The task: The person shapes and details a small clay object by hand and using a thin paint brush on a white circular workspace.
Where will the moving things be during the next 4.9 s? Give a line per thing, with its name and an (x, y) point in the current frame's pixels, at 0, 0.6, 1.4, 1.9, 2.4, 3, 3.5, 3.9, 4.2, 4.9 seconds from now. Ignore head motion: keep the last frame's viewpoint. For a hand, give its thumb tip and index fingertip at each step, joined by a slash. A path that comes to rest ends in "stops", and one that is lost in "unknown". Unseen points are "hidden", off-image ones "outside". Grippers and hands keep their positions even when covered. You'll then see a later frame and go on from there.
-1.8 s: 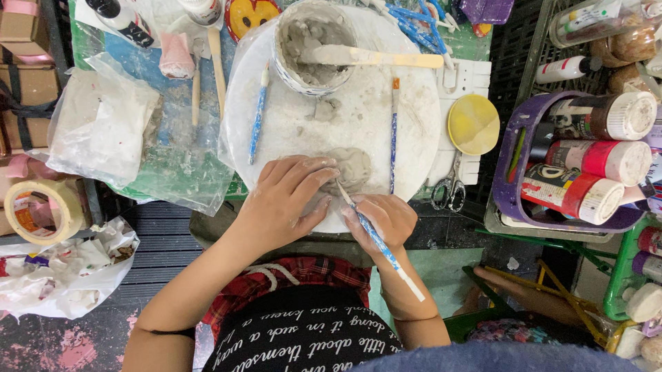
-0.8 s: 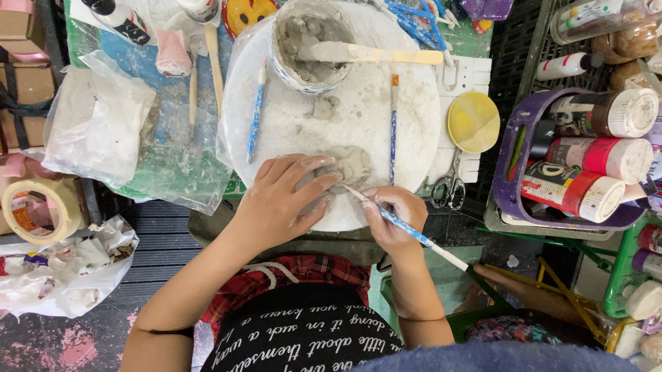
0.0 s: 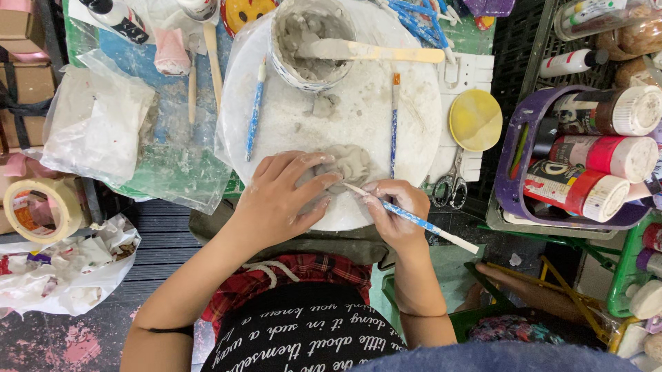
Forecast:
blue and white sculpting tool: (410, 217) (414, 213) (426, 205) (428, 207) (436, 211) (434, 203) (366, 156) stops
left hand: (324, 202)/(335, 175) (332, 189)/(334, 174) (323, 181)/(343, 169) (329, 180)/(339, 167) (272, 175)/(269, 156) (261, 155)/(250, 126) (324, 202)/(325, 193) (335, 205)/(321, 200) (332, 206)/(319, 200) (323, 204)/(312, 193)
right hand: (367, 192)/(377, 191) (369, 191)/(379, 188) (371, 190)/(380, 187) (376, 189)/(384, 188) (385, 183)/(390, 183) (410, 135)/(417, 127) (389, 145)/(382, 134) (353, 183)/(349, 174) (353, 183)/(352, 172) (340, 189)/(342, 177)

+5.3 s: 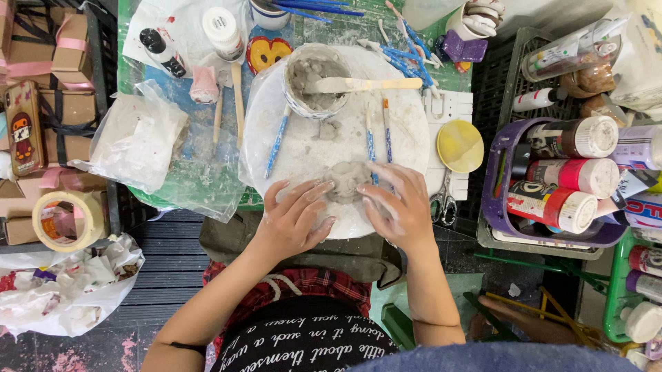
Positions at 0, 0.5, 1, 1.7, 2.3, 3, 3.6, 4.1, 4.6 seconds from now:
round white turntable: (335, 143) (335, 144) (336, 145) (338, 145) (348, 145) stops
flat gray clay piece: (346, 181) (332, 175) stops
left hand: (331, 217)/(319, 207) (321, 212)/(311, 201) (305, 209)/(301, 198) (327, 236)/(326, 224) (322, 160)/(324, 157) (399, 105)/(420, 37) (396, 100)/(409, 31) (398, 106)/(406, 30) (395, 106)/(391, 30)
right hand: (366, 200)/(360, 188) (380, 197)/(378, 187) (370, 194)/(375, 184) (372, 197)/(375, 186) (454, 165)/(457, 156) (413, 68)/(416, 48) (447, 49)/(450, 39) (469, 47)/(475, 32) (440, 63)/(437, 59)

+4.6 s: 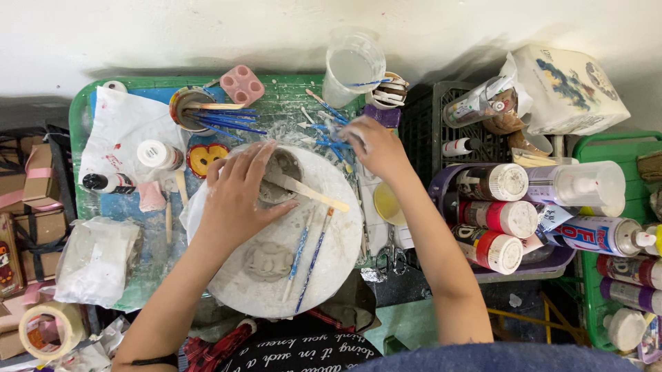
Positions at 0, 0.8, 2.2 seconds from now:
left hand: (295, 205)/(269, 145) (261, 245)/(229, 191) (244, 325)/(234, 304)
right hand: (346, 138)/(343, 135) (349, 128)/(354, 119) (261, 285)/(259, 284)

